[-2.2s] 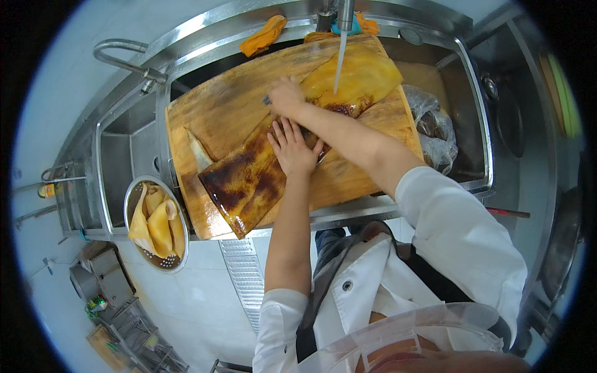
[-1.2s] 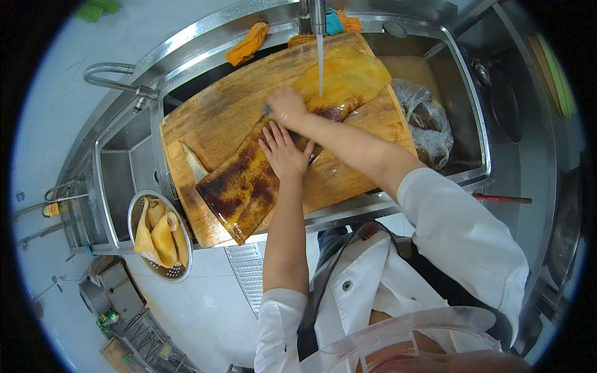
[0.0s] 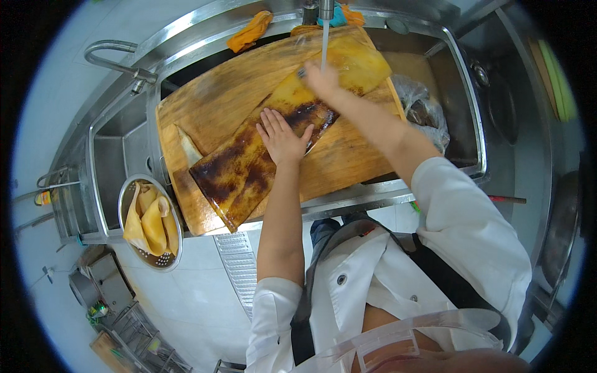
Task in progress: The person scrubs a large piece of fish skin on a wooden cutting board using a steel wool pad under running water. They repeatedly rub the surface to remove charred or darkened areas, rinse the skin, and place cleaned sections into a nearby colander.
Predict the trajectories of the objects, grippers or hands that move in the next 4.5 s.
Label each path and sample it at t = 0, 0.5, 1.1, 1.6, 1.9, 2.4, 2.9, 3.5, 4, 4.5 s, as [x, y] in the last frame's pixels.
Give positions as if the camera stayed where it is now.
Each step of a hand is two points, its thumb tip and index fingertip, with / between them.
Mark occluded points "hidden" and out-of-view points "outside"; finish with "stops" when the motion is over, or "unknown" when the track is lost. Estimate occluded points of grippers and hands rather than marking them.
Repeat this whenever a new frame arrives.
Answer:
large yellow charred skin: [287, 124] [287, 124] [287, 124] [287, 124] [287, 124] [285, 119] [282, 109] [277, 112] stops
steel wool pad: [305, 73] [284, 85] [285, 115] [292, 113] [351, 76] [331, 101] [339, 83] [345, 85] [346, 86] [342, 92]
right hand: [307, 71]/[309, 73] [288, 83]/[290, 81] [289, 113]/[291, 107] [298, 109]/[298, 103] [348, 79]/[356, 69] [325, 109]/[325, 100] [335, 86]/[338, 77] [335, 95]/[337, 87] [341, 92]/[344, 85] [338, 101]/[337, 92]

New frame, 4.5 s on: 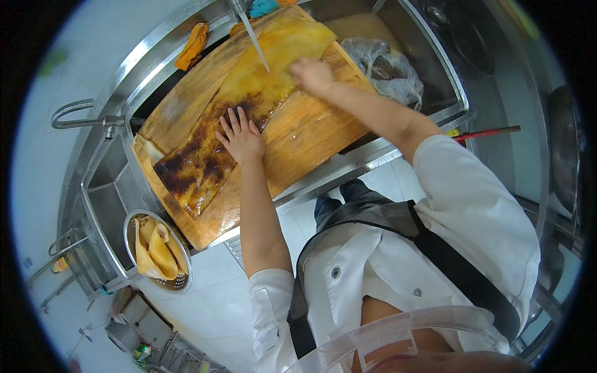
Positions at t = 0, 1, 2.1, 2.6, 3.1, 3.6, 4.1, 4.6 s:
steel wool pad: [296, 72] [314, 54] [290, 48] [272, 63] [266, 109] [276, 98] [259, 111] [247, 109]
right hand: [295, 81]/[291, 73] [319, 68]/[310, 69] [286, 51]/[289, 46] [266, 72]/[266, 63] [264, 112]/[258, 106] [267, 99]/[263, 93] [253, 112]/[247, 107] [246, 114]/[241, 107]

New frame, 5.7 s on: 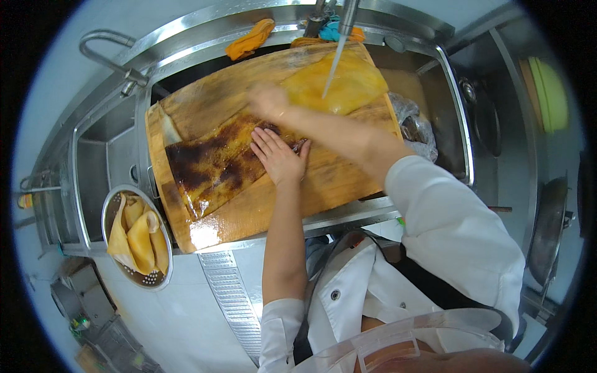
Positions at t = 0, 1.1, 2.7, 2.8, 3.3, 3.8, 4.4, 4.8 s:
steel wool pad: [255, 99] [277, 123] [301, 120] [314, 112] [314, 117] [312, 133] [294, 136] [303, 104]
left hand: [306, 142]/[265, 128] [296, 143]/[269, 124] [269, 161]/[248, 141] unknown
right hand: [252, 107]/[252, 99] [274, 131]/[274, 123] [291, 131]/[293, 125] [307, 121]/[309, 115] [305, 127]/[305, 120] [309, 143]/[299, 139] [294, 150]/[285, 146] [291, 116]/[293, 108]

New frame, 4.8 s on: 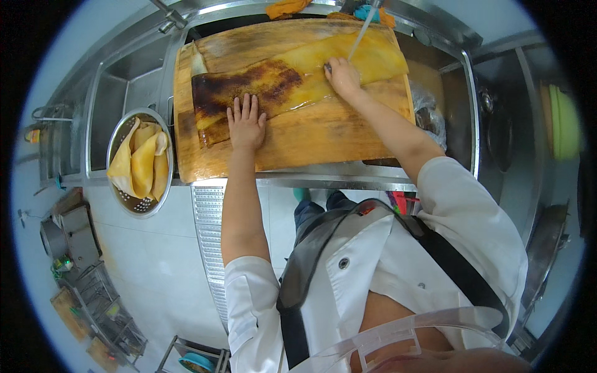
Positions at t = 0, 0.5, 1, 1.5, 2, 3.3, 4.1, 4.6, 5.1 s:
large yellow charred skin: [295, 79] [295, 79] [295, 79] [295, 79] [295, 79] [295, 79] [295, 79] [281, 83] [316, 79]
steel wool pad: [330, 68] [284, 76] [299, 79] [299, 97] [301, 96] [263, 68] [343, 73] [388, 83] [416, 86]
left hand: [264, 113]/[254, 95] [293, 101]/[278, 84] unknown
right hand: [317, 76]/[321, 70] [285, 79]/[285, 70] [291, 75]/[293, 68] [290, 89]/[293, 83] [290, 94]/[289, 87] [268, 72]/[269, 68] [361, 61]/[364, 61] [390, 61]/[385, 62] [415, 71]/[409, 72]

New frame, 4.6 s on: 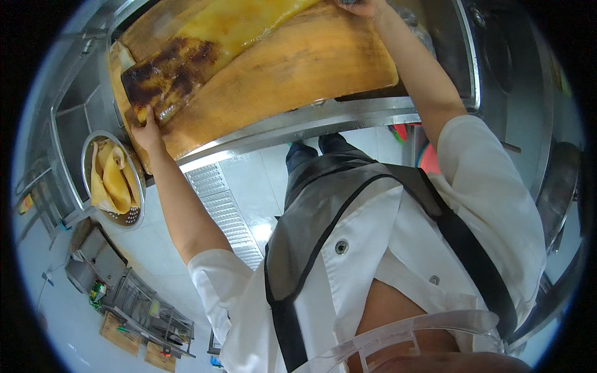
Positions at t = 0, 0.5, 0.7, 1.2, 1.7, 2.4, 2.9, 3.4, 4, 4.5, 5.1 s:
large yellow charred skin: [219, 39] [259, 20] [273, 18] [269, 18] [267, 26] stops
steel wool pad: [348, 2] outside [407, 10] [403, 9] outside outside outside stops
left hand: [152, 102]/[135, 109] [164, 85]/[155, 88] [179, 68]/[168, 70] [172, 84]/[153, 88] [239, 55]/[214, 42] [285, 30]/[255, 17] [287, 33]/[258, 17] unknown
right hand: outside outside outside outside outside [272, 11]/outside outside outside outside outside outside

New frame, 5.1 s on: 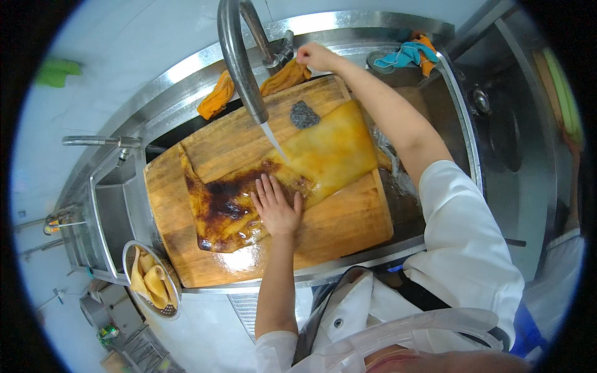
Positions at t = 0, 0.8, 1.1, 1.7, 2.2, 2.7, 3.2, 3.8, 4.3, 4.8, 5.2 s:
steel wool pad: [304, 115] [304, 115] [304, 115] [304, 115] [304, 115] [280, 135] [300, 145] [304, 156] [311, 159] [307, 157] [259, 165]
small brownish-orange cloth: [287, 76] [348, 36] [346, 52] [346, 52] [346, 52] [346, 52] [346, 52] [346, 52] [346, 52] [346, 52] hidden
bright orange cloth: [216, 96] [216, 96] [216, 96] [216, 96] [216, 96] [216, 96] [216, 96] [216, 96] [219, 94] [157, 123] [160, 134]
left hand: [295, 195]/[269, 179] [293, 191]/[269, 176] [295, 190]/[270, 175] [294, 191]/[271, 173] [267, 212]/[247, 194] [267, 214]/[246, 194] [271, 213]/[246, 192] [224, 142]/[220, 141] [204, 91]/[205, 92] [192, 123]/[183, 111] [260, 198]/[248, 175]
right hand: [294, 62]/[296, 62] [356, 13]/[354, 14] [348, 80]/[352, 71] [290, 167]/[291, 144] [306, 151]/[310, 127] [277, 142]/[274, 127] [296, 148]/[295, 143] [304, 162]/[303, 149] [317, 164]/[317, 149] [311, 161]/[313, 148] [265, 168]/[265, 160]

